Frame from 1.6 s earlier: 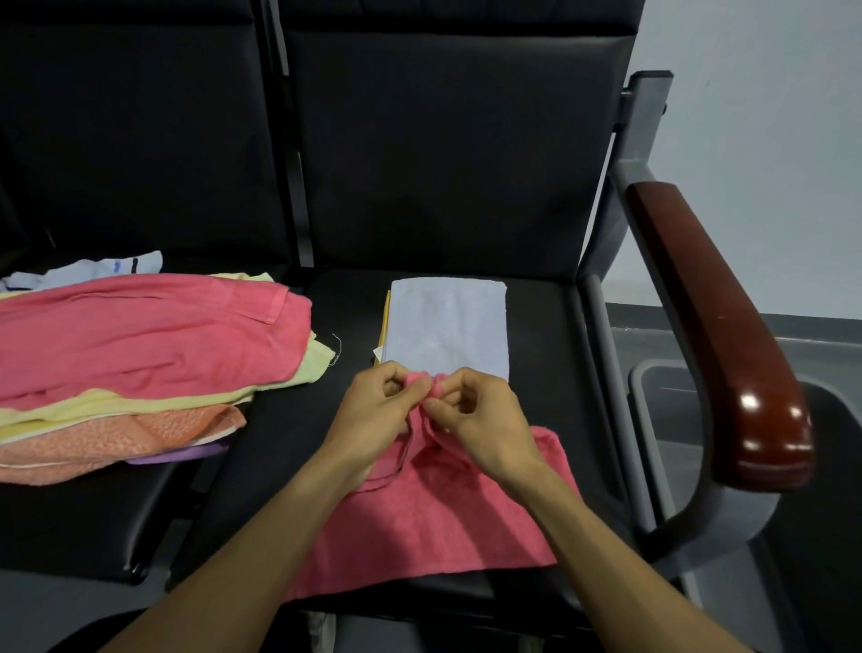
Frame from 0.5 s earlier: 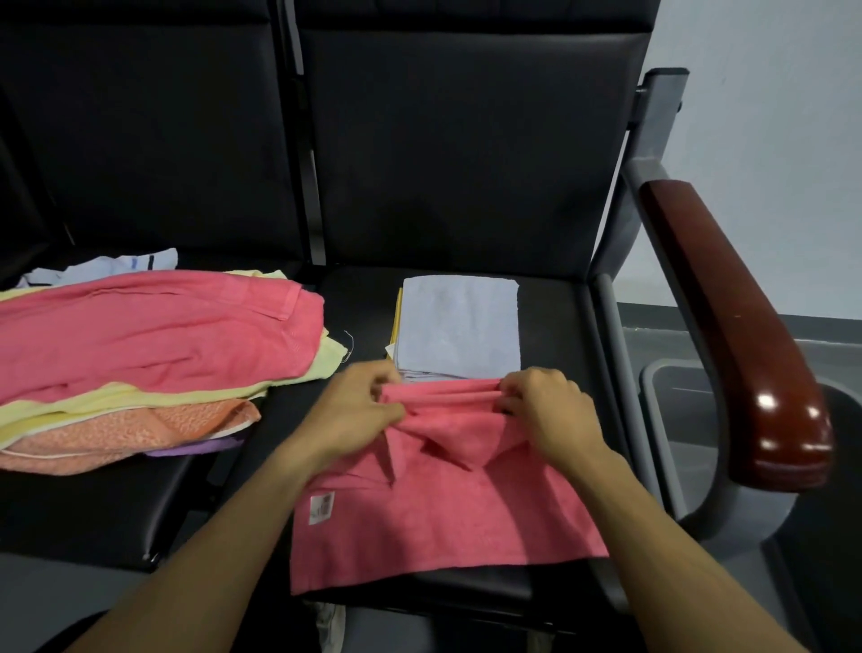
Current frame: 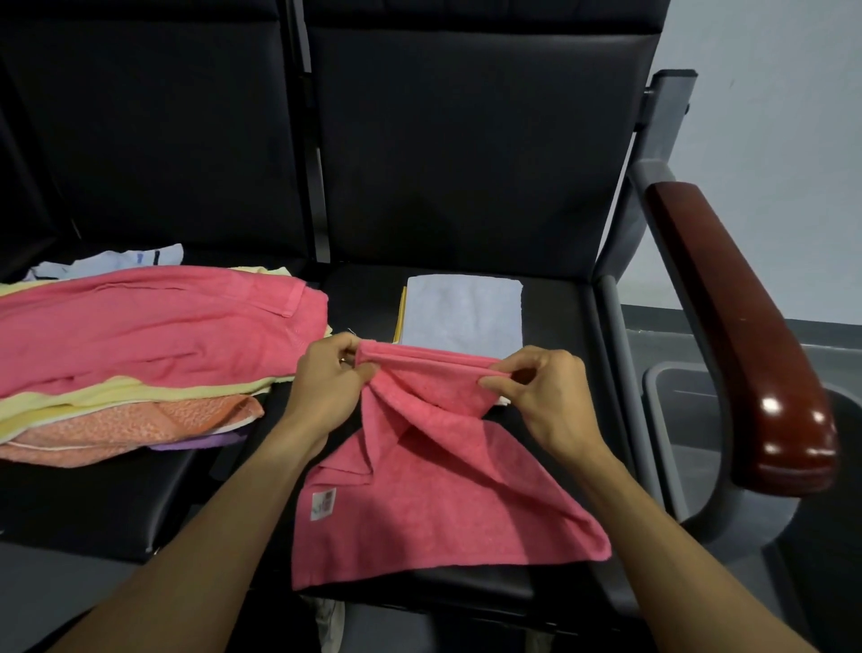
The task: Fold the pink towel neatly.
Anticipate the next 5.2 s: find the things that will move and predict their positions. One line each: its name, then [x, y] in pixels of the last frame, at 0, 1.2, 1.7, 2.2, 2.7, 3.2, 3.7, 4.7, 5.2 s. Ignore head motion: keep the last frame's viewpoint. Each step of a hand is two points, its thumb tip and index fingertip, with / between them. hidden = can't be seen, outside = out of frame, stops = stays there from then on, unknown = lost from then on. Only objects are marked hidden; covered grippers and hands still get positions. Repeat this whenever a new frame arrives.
pink towel: [438, 478] [444, 342] [481, 568] [446, 489] [448, 492] [444, 508] [457, 483] stops
left hand: [373, 365]/[381, 359] [226, 74]/[259, 48] [280, 149]/[336, 181] [379, 350]/[393, 351] [397, 333]/[420, 373] [394, 466]/[428, 419] [411, 457]/[432, 417] [457, 477]/[445, 418] [425, 446]/[406, 402]
right hand: [478, 381]/[487, 379] outside/[764, 43] outside/[837, 107] [523, 354]/[530, 368] [537, 330]/[525, 370] [495, 465]/[507, 431] [506, 461]/[488, 413] [466, 464]/[495, 409] [500, 448]/[509, 424]

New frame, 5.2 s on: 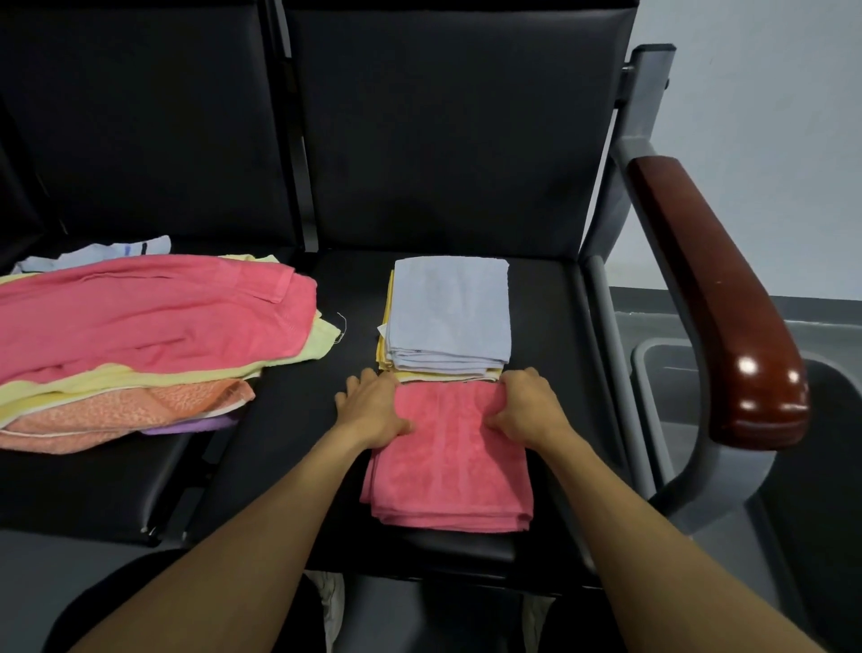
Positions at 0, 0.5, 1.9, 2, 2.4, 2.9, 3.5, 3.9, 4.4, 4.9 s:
pink towel: [450, 454] [450, 398] [449, 282] stops
pink towel: [148, 316] [148, 316] [50, 327] [45, 329] [3, 329] [87, 429] [228, 418] [224, 412] [219, 412] [267, 430]
left hand: [415, 423]/[396, 382] [408, 365]/[413, 353] [204, 378]/[197, 350] [214, 368]/[204, 344] [243, 333]/[249, 313] [439, 284]/[427, 294] [447, 343]/[451, 355] [432, 335]/[432, 348] [432, 356]/[434, 364] [415, 361]/[436, 356]
right hand: [489, 422]/[498, 399] [492, 358]/[500, 343] [272, 353]/[281, 333] [280, 337]/[278, 329] [280, 303]/[254, 295] [425, 266]/[434, 260] [486, 373]/[474, 361] [475, 331]/[465, 339] [454, 355]/[465, 305] [432, 374]/[439, 331]

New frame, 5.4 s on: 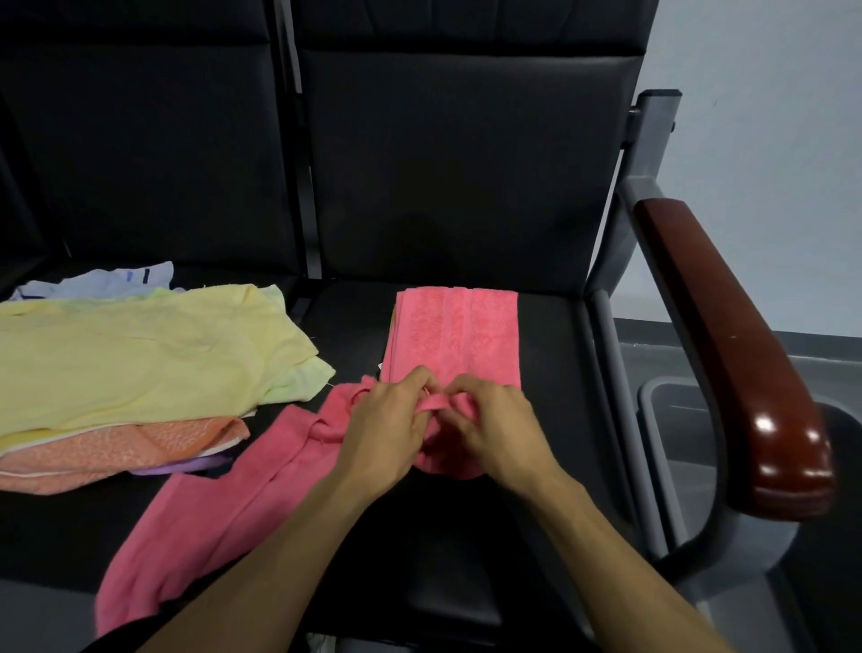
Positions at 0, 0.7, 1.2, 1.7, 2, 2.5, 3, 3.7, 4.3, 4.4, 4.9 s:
pink towel: [256, 495] [285, 491] [436, 439] [434, 439] [440, 422] [427, 435] [409, 445] [415, 458] [410, 440] [408, 440] [383, 430]
left hand: [431, 404]/[440, 394] [410, 386]/[415, 391] [414, 388]/[416, 394] [408, 397]/[418, 404] [388, 395]/[400, 377] [406, 382]/[408, 367] [424, 371]/[413, 379] [430, 378]/[442, 388] [378, 388]/[390, 390] [358, 393]/[373, 394] [300, 382]/[316, 385]
right hand: [438, 407]/[442, 399] [472, 383]/[484, 367] [445, 406]/[463, 356] [438, 399]/[447, 359] [502, 361]/[493, 360] [477, 363]/[478, 385] [454, 392]/[424, 384] [441, 376]/[455, 399] [476, 437]/[498, 445] [481, 445]/[494, 443] [511, 431]/[530, 432]

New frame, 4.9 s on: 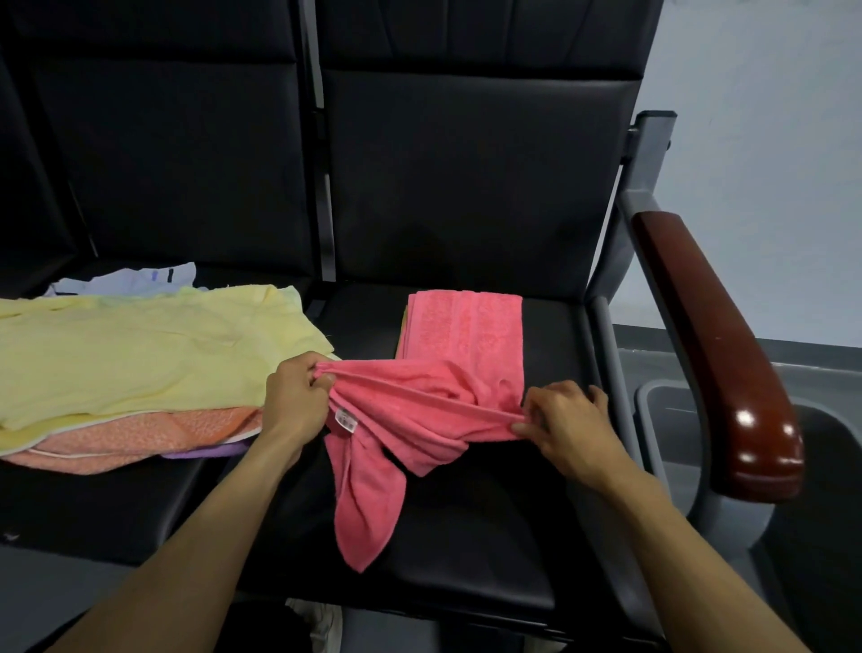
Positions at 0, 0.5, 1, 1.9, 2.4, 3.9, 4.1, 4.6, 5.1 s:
pink towel: [397, 420] [385, 432] [386, 424] [412, 429] [402, 421] [410, 413] [414, 389] [421, 332] [429, 389]
left hand: [321, 375]/[336, 378] [304, 376]/[323, 374] [305, 378]/[323, 376] [287, 371]/[309, 363] [285, 363]/[300, 360] [299, 338]/[303, 333] [269, 307]/[271, 302] [136, 164]/[139, 152] [14, 109]/[56, 122]
right hand: [516, 424]/[533, 424] [501, 453]/[501, 431] [521, 398]/[513, 404] [580, 418]/[557, 410] [560, 408]/[572, 413] [590, 390]/[577, 391] [608, 337]/[598, 343] [732, 155]/[720, 163] outside

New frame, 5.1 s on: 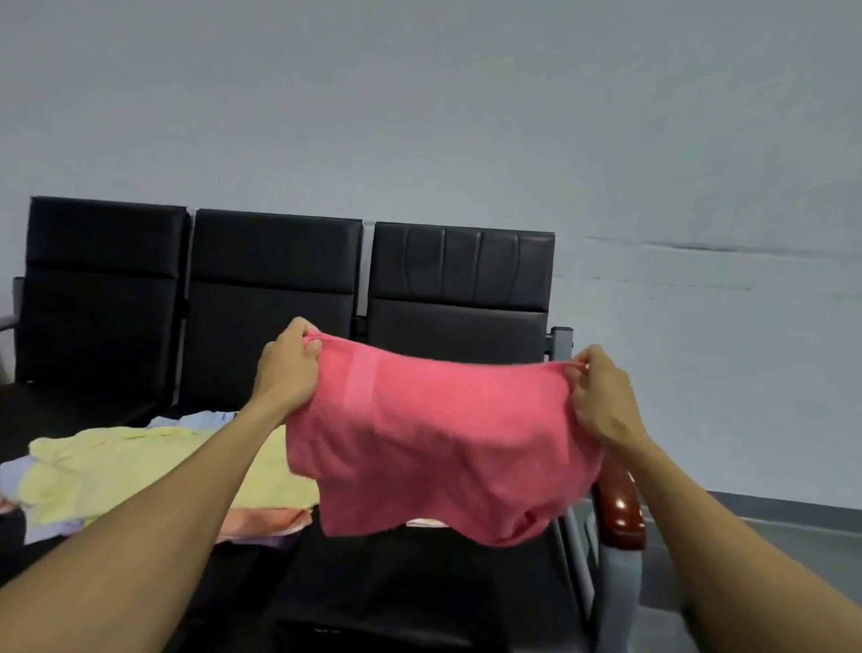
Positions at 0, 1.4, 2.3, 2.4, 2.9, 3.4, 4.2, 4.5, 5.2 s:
pink towel: [438, 442] [440, 452] [435, 539] [436, 537] [455, 575] [471, 586] [462, 580] [452, 581] [444, 474]
left hand: [308, 338]/[317, 342] [304, 344]/[314, 347] [347, 429]/[349, 432] [363, 448]/[364, 450] [459, 512]/[456, 516] [477, 549]/[475, 550] [468, 528]/[471, 525] [462, 527]/[466, 519] [332, 381]/[341, 383]
right hand: [578, 364]/[574, 367] [592, 356]/[591, 367] [532, 440]/[532, 448] [511, 455]/[512, 463] [477, 507]/[479, 505] [539, 607]/[526, 594] [493, 543]/[501, 531] [462, 520]/[476, 524] [560, 382]/[553, 389]

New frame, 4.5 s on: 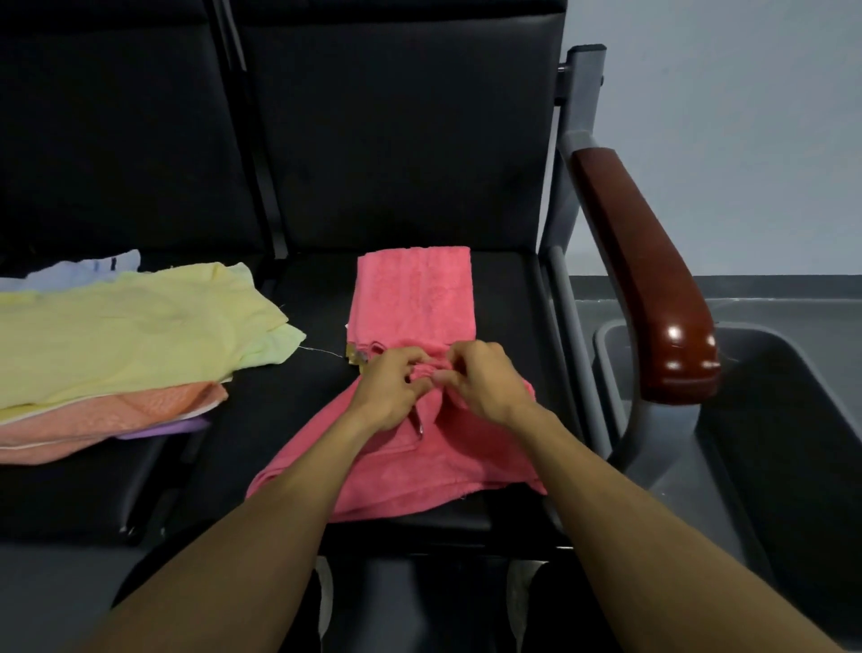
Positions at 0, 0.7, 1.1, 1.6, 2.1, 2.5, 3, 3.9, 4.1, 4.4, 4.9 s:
pink towel: [424, 451] [368, 348] [279, 224] [390, 450] [412, 452] [404, 475] [402, 476] [416, 482] [415, 478] [389, 471] [376, 450]
left hand: [435, 381]/[440, 372] [84, 183]/[89, 184] outside [82, 171]/[94, 196] [284, 322]/[290, 337] [370, 360]/[360, 378] [388, 338]/[387, 353] [405, 434]/[386, 417] [375, 430]/[360, 416] [316, 365]/[315, 358] [308, 335]/[310, 329]
right hand: [433, 375]/[454, 378] [617, 116]/[602, 134] outside [656, 85]/[633, 110] [514, 284]/[513, 314] [418, 354]/[424, 368] [392, 340]/[397, 350] [428, 362]/[406, 349] [445, 361]/[433, 345] [431, 358]/[435, 357] [424, 336]/[427, 328]

